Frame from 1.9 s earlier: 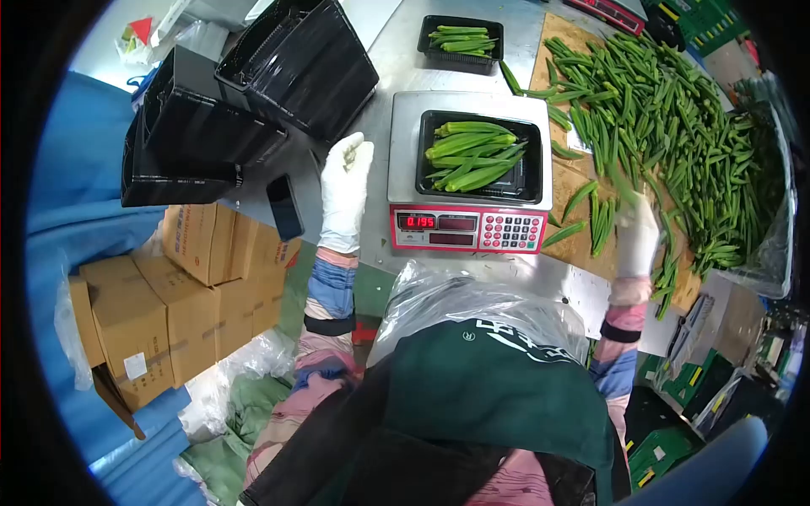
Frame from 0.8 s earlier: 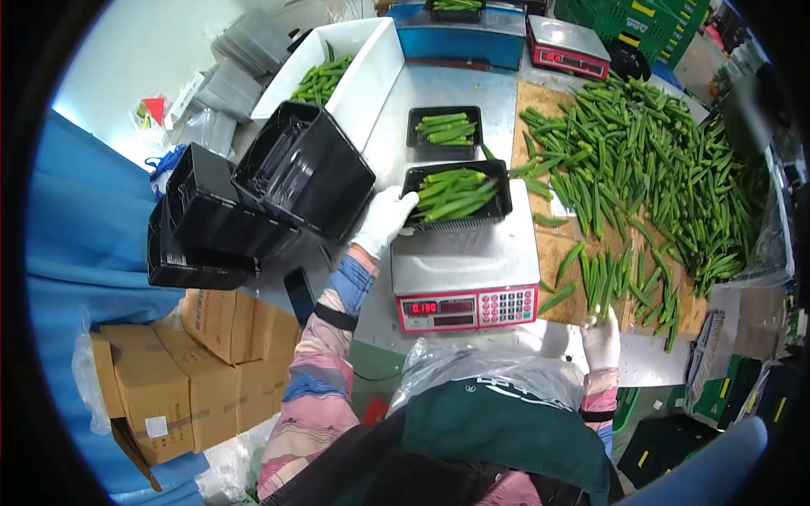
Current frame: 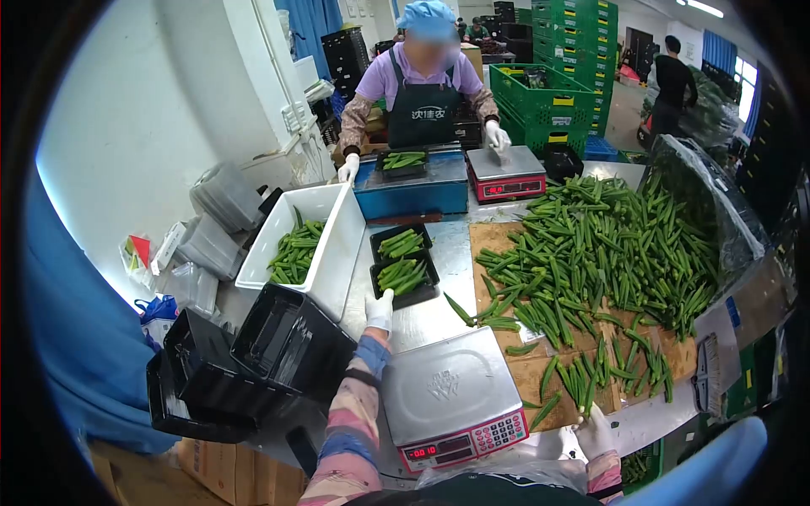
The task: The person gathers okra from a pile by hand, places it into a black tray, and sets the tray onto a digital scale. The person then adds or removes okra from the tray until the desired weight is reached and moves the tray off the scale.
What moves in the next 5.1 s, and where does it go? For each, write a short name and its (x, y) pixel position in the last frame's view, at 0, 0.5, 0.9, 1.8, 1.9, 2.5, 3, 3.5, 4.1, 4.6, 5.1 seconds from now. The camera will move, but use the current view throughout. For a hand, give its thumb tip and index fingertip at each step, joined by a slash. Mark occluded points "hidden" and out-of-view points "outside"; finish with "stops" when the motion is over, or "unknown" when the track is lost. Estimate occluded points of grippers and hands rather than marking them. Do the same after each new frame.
black plastic tray: hidden (290, 340) (285, 334) (453, 386) stops
small handful of okra: hidden (584, 415) (586, 435) (575, 387) (561, 372) (633, 413) hidden hidden hidden hidden hidden
bunch of okra: hidden hidden hidden hidden hidden hidden (541, 361) (566, 369) (582, 377) (595, 375) (584, 381)
left hand: (386, 293)/(377, 291) (289, 333)/(282, 329) (268, 318)/(269, 320) (540, 409)/(544, 403) (536, 406)/(535, 403) (561, 364)/(557, 356) (553, 372)/(547, 366) (580, 378)/(568, 370) (593, 385)/(585, 374) (596, 370)/(608, 363) (587, 375)/(596, 365)
right hand: (594, 407)/(587, 401) (572, 422)/(571, 410) (573, 440)/(570, 432) (569, 394)/(576, 384) (565, 380)/(565, 376) (630, 424)/(626, 412) (670, 388)/(674, 382) (664, 384)/(667, 381) (648, 353)/(655, 353) (664, 367)/(670, 358) (655, 366)/(660, 358)

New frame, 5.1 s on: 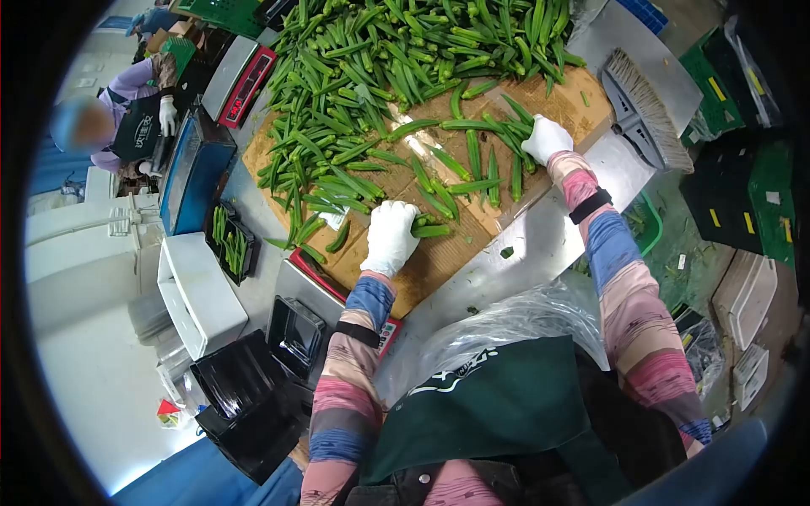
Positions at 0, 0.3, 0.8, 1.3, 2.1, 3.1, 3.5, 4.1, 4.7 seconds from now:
bunch of okra: (425, 226) (417, 230) (451, 253) (341, 311) (291, 352) (298, 337) (300, 342) (300, 342) (286, 331)
okra pod: hidden hidden hidden hidden hidden (419, 223) (433, 210) (353, 279) hidden
left hand: (414, 226)/(417, 209) (422, 218)/(420, 205) (432, 257)/(443, 235) (321, 332)/(310, 294) (255, 396)/(256, 384) (310, 352)/(277, 334) (274, 362)/(258, 355) (282, 371)/(275, 363) (278, 353)/(288, 352)
right hand: (528, 144)/(535, 125) (534, 143)/(541, 121) (455, 242)/(446, 235) (341, 293)/(330, 297) (436, 284)/(431, 282) (444, 283)/(437, 280) (451, 214)/(464, 205) (372, 276)/(376, 278) (396, 294)/(395, 288)

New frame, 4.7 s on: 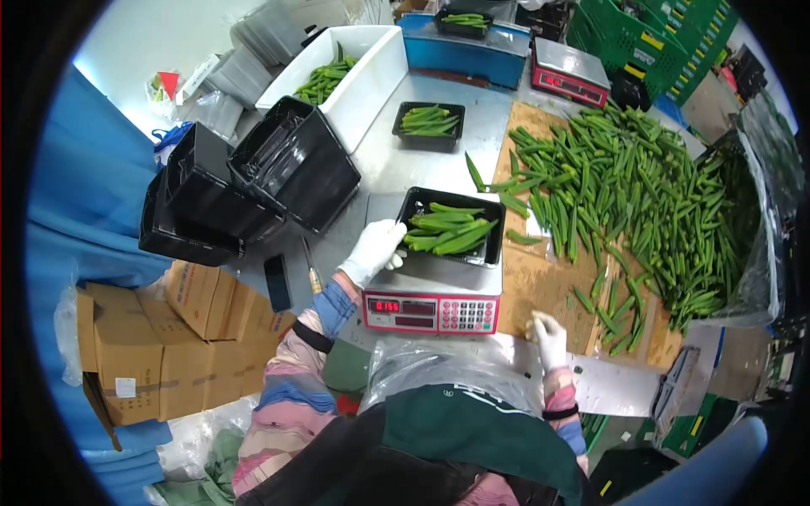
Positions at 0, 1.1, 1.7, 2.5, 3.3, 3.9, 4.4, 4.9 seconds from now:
black plastic tray: (449, 228) (422, 157) stops
black plastic tray: hidden (293, 160) (432, 213) (442, 238) stops
bunch of okra: (448, 230) (420, 157) stops
bunch of okra: hidden hidden hidden (612, 290) (671, 338) (642, 331) (638, 305) (637, 301)
left hand: (405, 227)/(406, 237) (284, 145)/(283, 147) (430, 245)/(430, 243) (588, 309)/(601, 304) (624, 261)/(631, 255) (630, 311)/(631, 296) (623, 335)/(625, 324) (647, 286)/(646, 274)
right hand: (535, 320)/(531, 314) (541, 347)/(538, 341) (575, 342)/(573, 337) (611, 300)/(620, 296) (678, 338)/(672, 327) (642, 334)/(650, 330) (639, 315)/(646, 311) (637, 314)/(647, 309)

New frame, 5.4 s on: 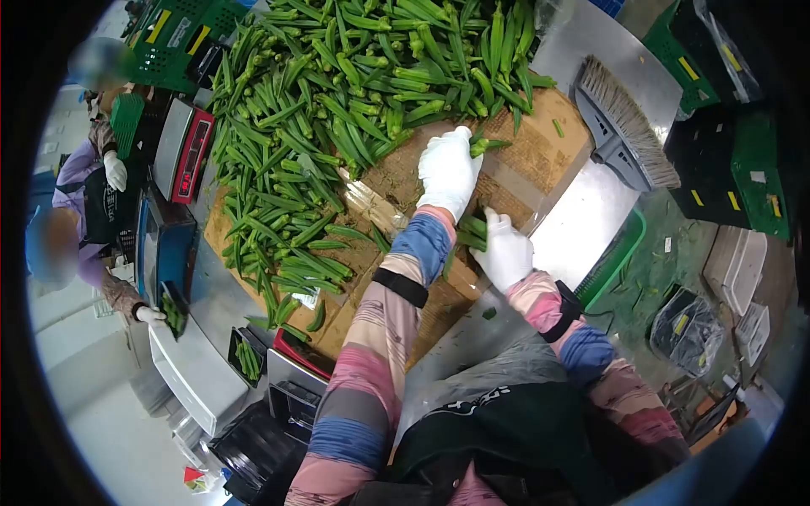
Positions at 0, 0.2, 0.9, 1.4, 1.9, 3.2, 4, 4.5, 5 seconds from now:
bunch of okra: (473, 233) (471, 229) (453, 311) (349, 398) (303, 420) stops
heap of okra: hidden hidden hidden hidden hidden hidden (371, 78) (401, 61) (401, 106)
left hand: (475, 152)/(466, 139) (472, 161)/(466, 148) (380, 333)/(431, 310) (343, 418)/(338, 394) (316, 431)/(279, 412) (299, 397)/(276, 387) (256, 157)/(244, 146) (384, 79)/(352, 46) (381, 142)/(367, 102)
right hand: (476, 248)/(488, 212) (478, 247)/(486, 214) (470, 319)/(460, 303) (375, 440)/(343, 401) (314, 422)/(298, 401) (612, 278)/(613, 262) (385, 31)/(399, 4) (402, 39)/outside (412, 96)/(399, 50)

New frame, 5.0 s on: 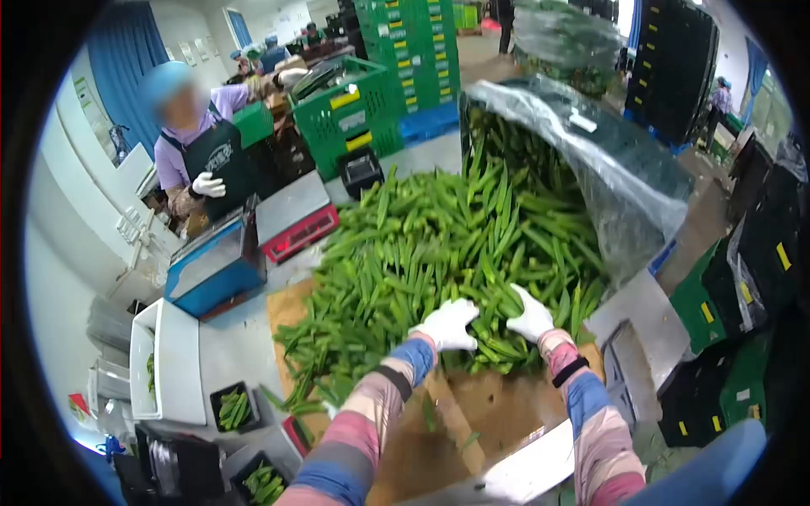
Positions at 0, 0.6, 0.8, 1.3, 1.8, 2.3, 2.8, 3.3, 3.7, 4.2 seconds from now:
heap of okra: (494, 323) (425, 422) (420, 451) (443, 464) (427, 468) (429, 458) stops
small handful of okra: hidden hidden hidden hidden hidden hidden (485, 496) (493, 490) (503, 494) outside
small handful of okra: hidden hidden hidden hidden hidden (379, 504) (377, 502) outside outside outside
left hand: (475, 344)/(476, 310) (411, 458)/(414, 436) (412, 492)/(415, 465) outside/(399, 497) outside/(397, 503) outside (379, 505)/(378, 498) outside/(386, 493) outside outside
right hand: (508, 323)/(513, 285) (457, 443)/(431, 417) (459, 465)/(426, 454) (483, 484)/(469, 464) (421, 462)/(425, 434) (458, 498)/(459, 489) outside/(489, 501) (502, 499)/(501, 485) outside/(502, 492) outside

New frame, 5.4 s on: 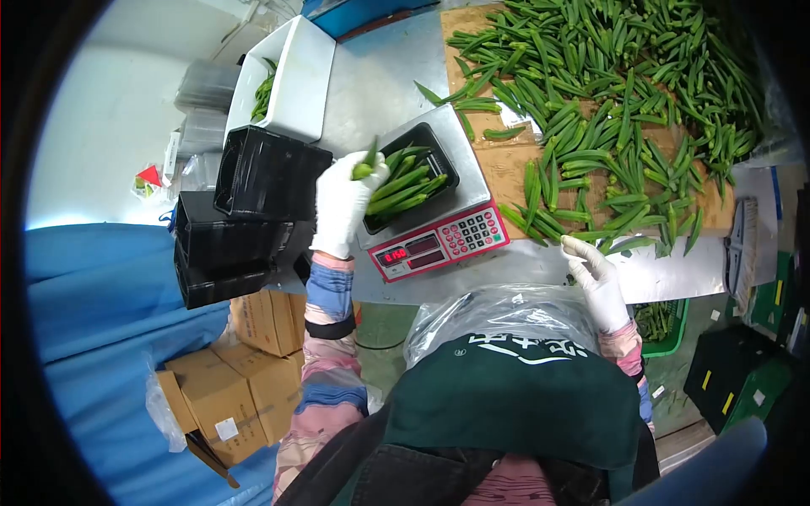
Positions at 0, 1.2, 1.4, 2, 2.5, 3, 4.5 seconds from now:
black plastic tray: (405, 178) (384, 102) (378, 85) (374, 77) stops
black plastic tray: hidden hidden hidden (251, 165) (245, 172) (359, 158) (421, 183)
bunch of okra: (405, 185) (385, 105) (378, 87) (374, 78) stops
small handful of okra: (367, 162) (337, 138) (348, 117) (226, 181) (221, 185) (335, 204) (580, 214)
left hand: (384, 170)/(375, 157) (347, 123)/(346, 119) (350, 103)/(345, 103) (234, 180)/(230, 176) (234, 188)/(232, 186) (336, 191)/(333, 185) (568, 220)/(575, 198)
right hand: (570, 264)/(567, 240) (546, 256)/(542, 247) (545, 248)/(543, 236) (534, 252)/(535, 241) (557, 277)/(557, 267) (560, 282)/(561, 273) (620, 205)/(646, 198)

